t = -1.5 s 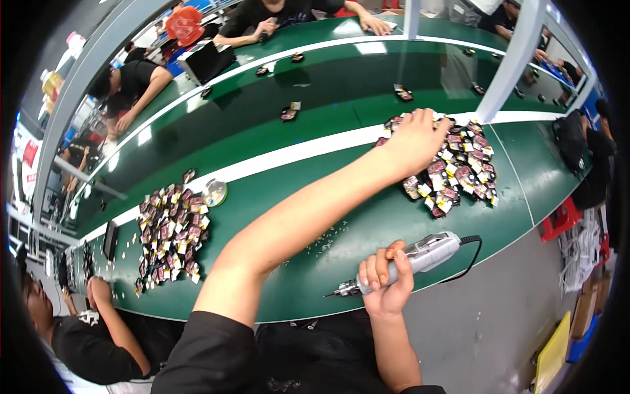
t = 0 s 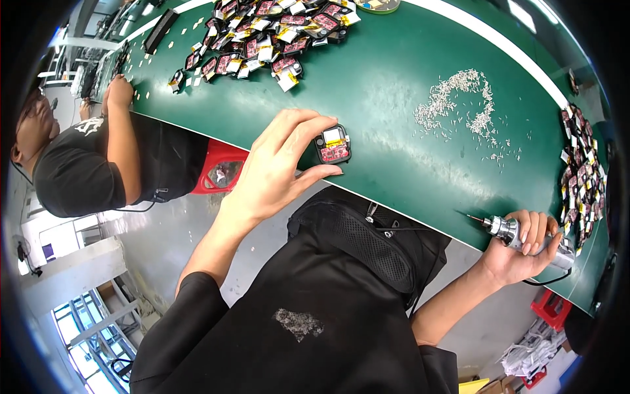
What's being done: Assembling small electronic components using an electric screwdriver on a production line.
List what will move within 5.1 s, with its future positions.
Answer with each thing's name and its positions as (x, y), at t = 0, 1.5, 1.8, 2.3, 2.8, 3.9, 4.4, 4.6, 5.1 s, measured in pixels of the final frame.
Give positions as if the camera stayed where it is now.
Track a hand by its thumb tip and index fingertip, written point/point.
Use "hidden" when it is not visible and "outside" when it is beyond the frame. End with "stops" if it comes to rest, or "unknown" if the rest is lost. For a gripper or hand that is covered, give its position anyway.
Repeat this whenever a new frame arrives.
silver electric screwdriver: (530, 241) (535, 245) (533, 242) (531, 241) (533, 243) (531, 240) (532, 246) (533, 246) (565, 255)
black watch module with pink circuit board: (333, 145) (380, 133) (353, 120) (351, 106) stops
left hand: (332, 171)/(333, 122) (366, 152)/(379, 122) (347, 139)/(353, 102) outside (149, 25)/(139, 18) unknown
right hand: (561, 236)/(554, 234) (548, 232)/(542, 232) (550, 230)/(542, 230) (551, 230)/(546, 228) (551, 237)/(548, 230) (552, 231)/(546, 229) (553, 236)/(547, 234) (554, 234)/(548, 233) (553, 229)/(547, 226)

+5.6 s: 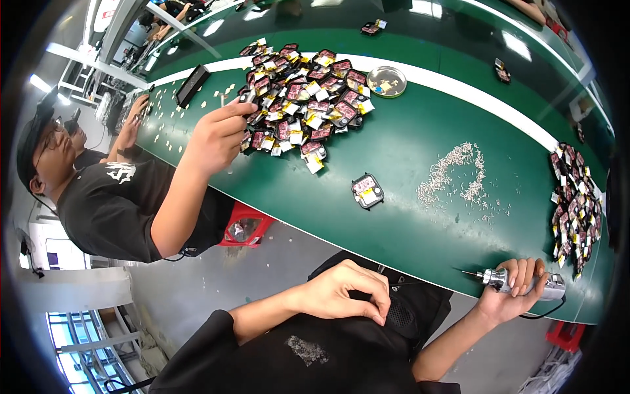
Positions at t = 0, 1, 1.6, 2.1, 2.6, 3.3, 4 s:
silver electric screwdriver: (524, 284) (525, 285) (525, 290) (519, 284) (519, 286) (515, 292) (475, 300)
black watch module with pink circuit board: hidden hidden (267, 107) (401, 230) (397, 231) (412, 242) (419, 256)
left hand: (381, 320)/(381, 315) (279, 158)/(281, 155) (266, 118)/(270, 89) (387, 245)/(403, 219) (387, 239)/(408, 219) (394, 245)/(416, 234) (403, 252)/(423, 244)
right hand: (548, 272)/(540, 272) (548, 273)/(541, 274) (549, 282)/(544, 281) (549, 277)/(542, 274) (549, 279)/(543, 277) (546, 282)/(538, 281) (494, 290)/(482, 291)

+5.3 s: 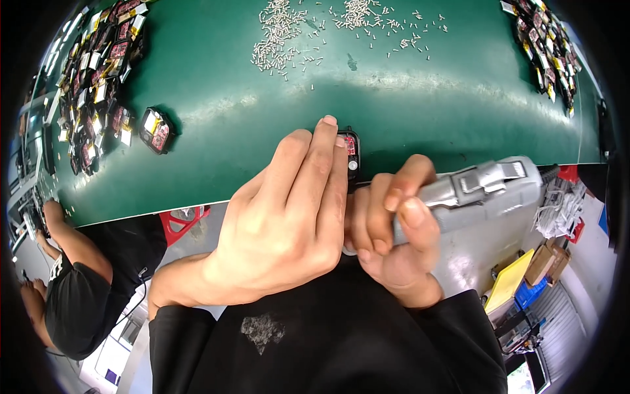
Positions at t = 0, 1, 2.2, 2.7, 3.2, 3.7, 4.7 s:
silver electric screwdriver: (438, 205) (482, 134) (563, 161) (503, 133) (513, 134) (505, 121) (504, 135)
black watch module with pink circuit board: (349, 155) (348, 159) (140, 123) (50, 92) (69, 56) hidden hidden
left hand: (316, 190)/(326, 144) (307, 179)/(329, 144) (149, 144)/(119, 110) (53, 89)/(44, 88) (73, 58)/(71, 49) unknown
right hand: (402, 202)/(400, 192) (600, 145)/(548, 104) (595, 167)/(569, 145) (515, 106)/(501, 115) (521, 125)/(504, 123) (514, 109)/(497, 113) (495, 114)/(482, 118)

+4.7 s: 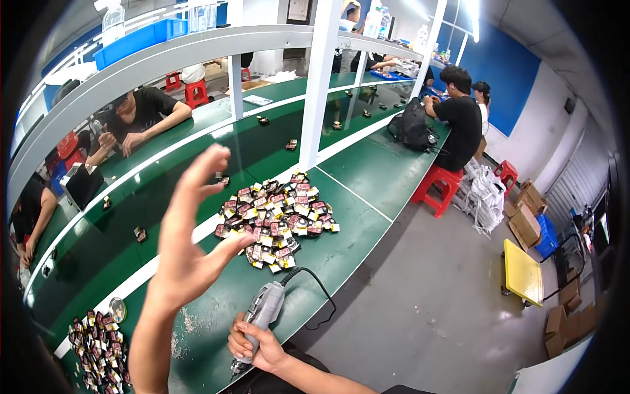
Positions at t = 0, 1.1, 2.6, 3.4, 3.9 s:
right hand: (241, 323)/(239, 330) (252, 312)/(250, 319) (251, 307)/(250, 316) (258, 312)/(256, 319) (259, 313)/(256, 321)

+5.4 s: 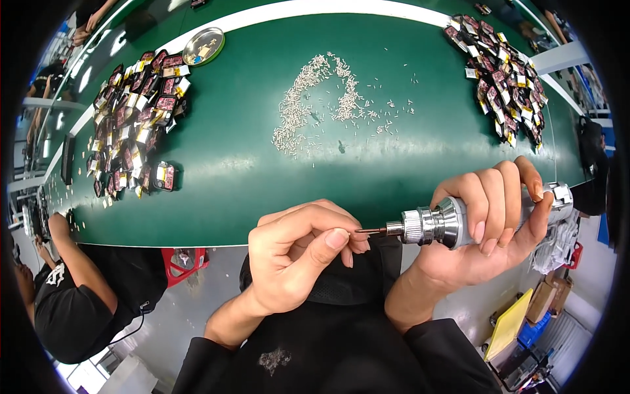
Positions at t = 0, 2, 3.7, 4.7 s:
silver electric screwdriver: (487, 215) (467, 188) (471, 231) (491, 186)
black watch module with pink circuit board: hidden (172, 20) (394, 211) (397, 209)
left hand: (343, 229)/(359, 233) (173, 22)/(170, 13) (363, 224)/(387, 199) (358, 227)/(384, 200)
right hand: (552, 195)/(538, 194) (471, 168)/(461, 174) (469, 233)/(459, 232) (530, 177)/(499, 181)

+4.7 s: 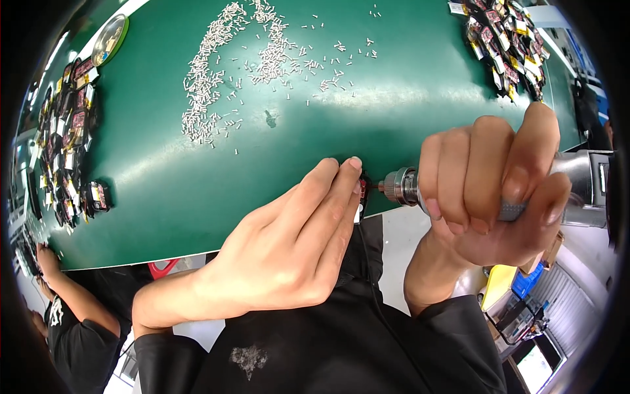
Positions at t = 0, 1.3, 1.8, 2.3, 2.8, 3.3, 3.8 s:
silver electric screwdriver: (507, 189) (469, 174) (472, 176) (472, 179) (473, 180) (497, 234) (483, 247)
tiny silver screw: hidden hidden hidden hidden (185, 105) (293, 244) (306, 259)
left hand: (312, 220)/(341, 186) (181, 100)/(183, 79) (178, 86)/(176, 73) (179, 89)/(183, 74) (174, 117)/(179, 106) (282, 238)/(291, 235) (297, 254)/(312, 255)
right hand: (571, 189)/(520, 181) (486, 155)/(465, 161) (486, 159)/(466, 166) (489, 159)/(471, 166) (489, 157)/(471, 167) (570, 212)/(556, 211) (577, 231)/(563, 226)

